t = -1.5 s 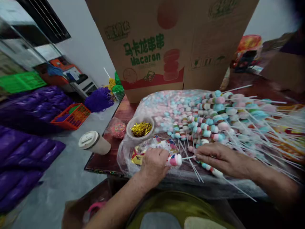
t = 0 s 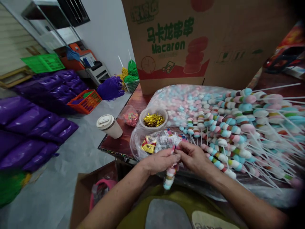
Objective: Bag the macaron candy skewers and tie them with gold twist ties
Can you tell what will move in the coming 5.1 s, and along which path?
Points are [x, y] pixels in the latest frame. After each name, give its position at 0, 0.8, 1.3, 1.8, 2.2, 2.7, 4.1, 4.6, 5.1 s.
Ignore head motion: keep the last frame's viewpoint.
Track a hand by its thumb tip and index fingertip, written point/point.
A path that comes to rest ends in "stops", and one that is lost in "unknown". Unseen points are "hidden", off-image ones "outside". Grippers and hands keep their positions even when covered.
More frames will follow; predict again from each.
pastel macaron candy skewer: [170, 175] [147, 169] [136, 166] [153, 145] [164, 152] [164, 152] [164, 137] hidden hidden
clear printed candy bag: [170, 174] [148, 168] [136, 165] [152, 144] [164, 152] [164, 151] [164, 138] hidden hidden
gold twist tie: hidden hidden hidden [158, 131] [165, 132] [167, 138] [166, 153] hidden hidden
left hand: [182, 158]/[178, 163] [151, 160]/[154, 165] [140, 149]/[142, 153] [156, 133]/[157, 133] [172, 135]/[170, 136] [167, 139]/[167, 146] unknown
right hand: [175, 151]/[178, 157] [154, 152]/[158, 161] [146, 120]/[148, 120] [158, 133]/[157, 128] [173, 137]/[166, 134] [170, 140]/[171, 127] [165, 150]/[169, 162] unknown

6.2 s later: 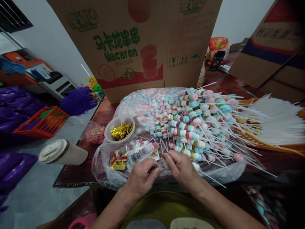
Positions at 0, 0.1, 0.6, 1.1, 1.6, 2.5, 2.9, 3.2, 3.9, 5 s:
pastel macaron candy skewer: hidden hidden [196, 116] [169, 128] [147, 133] [167, 161] [159, 166] [155, 169] [143, 191] hidden
clear printed candy bag: [161, 165] [161, 163] [146, 154] [153, 158] [150, 160] [152, 165] [155, 167] [156, 168] [144, 189] hidden
left hand: [161, 169]/[158, 172] [158, 165]/[157, 170] [142, 158]/[147, 156] [150, 164]/[150, 160] [143, 166]/[148, 163] [141, 165]/[146, 163] [161, 181]/[158, 174] [166, 186]/[163, 178] [153, 174]/[152, 183] [126, 189]/[127, 192]
right hand: [164, 155]/[170, 167] [168, 149]/[175, 162] [205, 129]/[204, 133] [161, 151]/[163, 155] [155, 154]/[158, 155] [199, 154]/[187, 156] [183, 160]/[179, 169] [174, 162]/[179, 168] [156, 160]/[162, 164] [131, 183]/[134, 187]

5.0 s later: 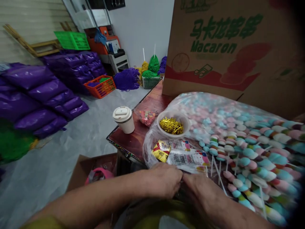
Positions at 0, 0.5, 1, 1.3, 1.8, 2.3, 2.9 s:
pastel macaron candy skewer: hidden [149, 173] [161, 160] [169, 156] [184, 165] [197, 177] [193, 184]
clear printed candy bag: hidden [150, 172] [161, 159] [169, 155] [185, 163] [197, 175] [193, 184]
gold twist tie: hidden hidden hidden [176, 119] [196, 151] [205, 161] [199, 163]
left hand: [179, 188]/[179, 192] [157, 157]/[157, 163] [167, 144]/[168, 146] [175, 140]/[173, 139] [194, 151]/[191, 149] [211, 167]/[203, 162] [205, 169]/[204, 172]
right hand: [184, 185]/[183, 191] [165, 122]/[167, 122] unknown

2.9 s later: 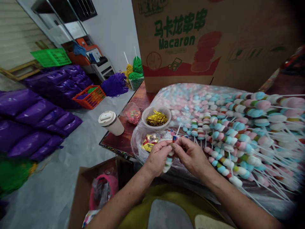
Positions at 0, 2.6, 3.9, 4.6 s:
pastel macaron candy skewer: hidden hidden [225, 142] [205, 157]
clear printed candy bag: hidden [189, 148] [186, 140] [191, 156]
left hand: [175, 147]/[176, 150] [187, 143]/[188, 146] [178, 140]/[184, 142] [201, 170]/[191, 158]

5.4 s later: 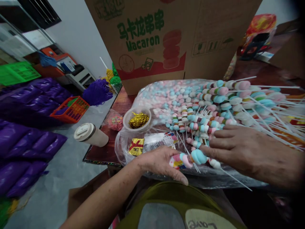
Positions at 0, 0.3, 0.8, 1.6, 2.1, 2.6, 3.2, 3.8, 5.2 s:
pastel macaron candy skewer: [186, 160] [184, 167] [177, 161] [173, 163] [176, 162] [172, 162] [166, 157] [167, 154] hidden
clear printed candy bag: [176, 161] [181, 169] [172, 161] [166, 165] [171, 162] [169, 161] [163, 159] [165, 154] hidden
left hand: [189, 189]/[180, 173] [198, 192]/[189, 176] [181, 182]/[175, 173] [173, 185]/[172, 176] [177, 177]/[169, 159] [179, 182]/[181, 154] [171, 184]/[168, 167] [163, 162]/[163, 157] [180, 167]/[182, 153]
right hand: [214, 150]/[207, 155] [207, 161]/[202, 168] [204, 159]/[196, 164] [202, 157]/[193, 160] [202, 160]/[194, 164] [187, 161]/[186, 165] [184, 149]/[183, 154] [191, 147]/[188, 153] [176, 157]/[176, 161]

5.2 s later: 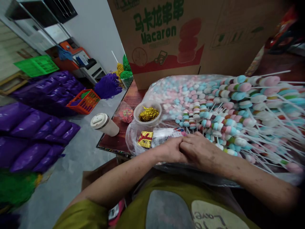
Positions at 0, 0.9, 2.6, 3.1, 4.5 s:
pastel macaron candy skewer: hidden [173, 142] hidden [130, 133] [162, 160]
clear printed candy bag: hidden [175, 140] hidden [130, 132] [162, 159]
gold twist tie: hidden hidden hidden [143, 109] [165, 147]
left hand: [190, 160]/[192, 147] [178, 136]/[175, 138] [135, 139]/[139, 140] [129, 123]/[133, 121] [163, 149]/[169, 145]
right hand: [187, 151]/[186, 154] [178, 144]/[180, 142] unknown

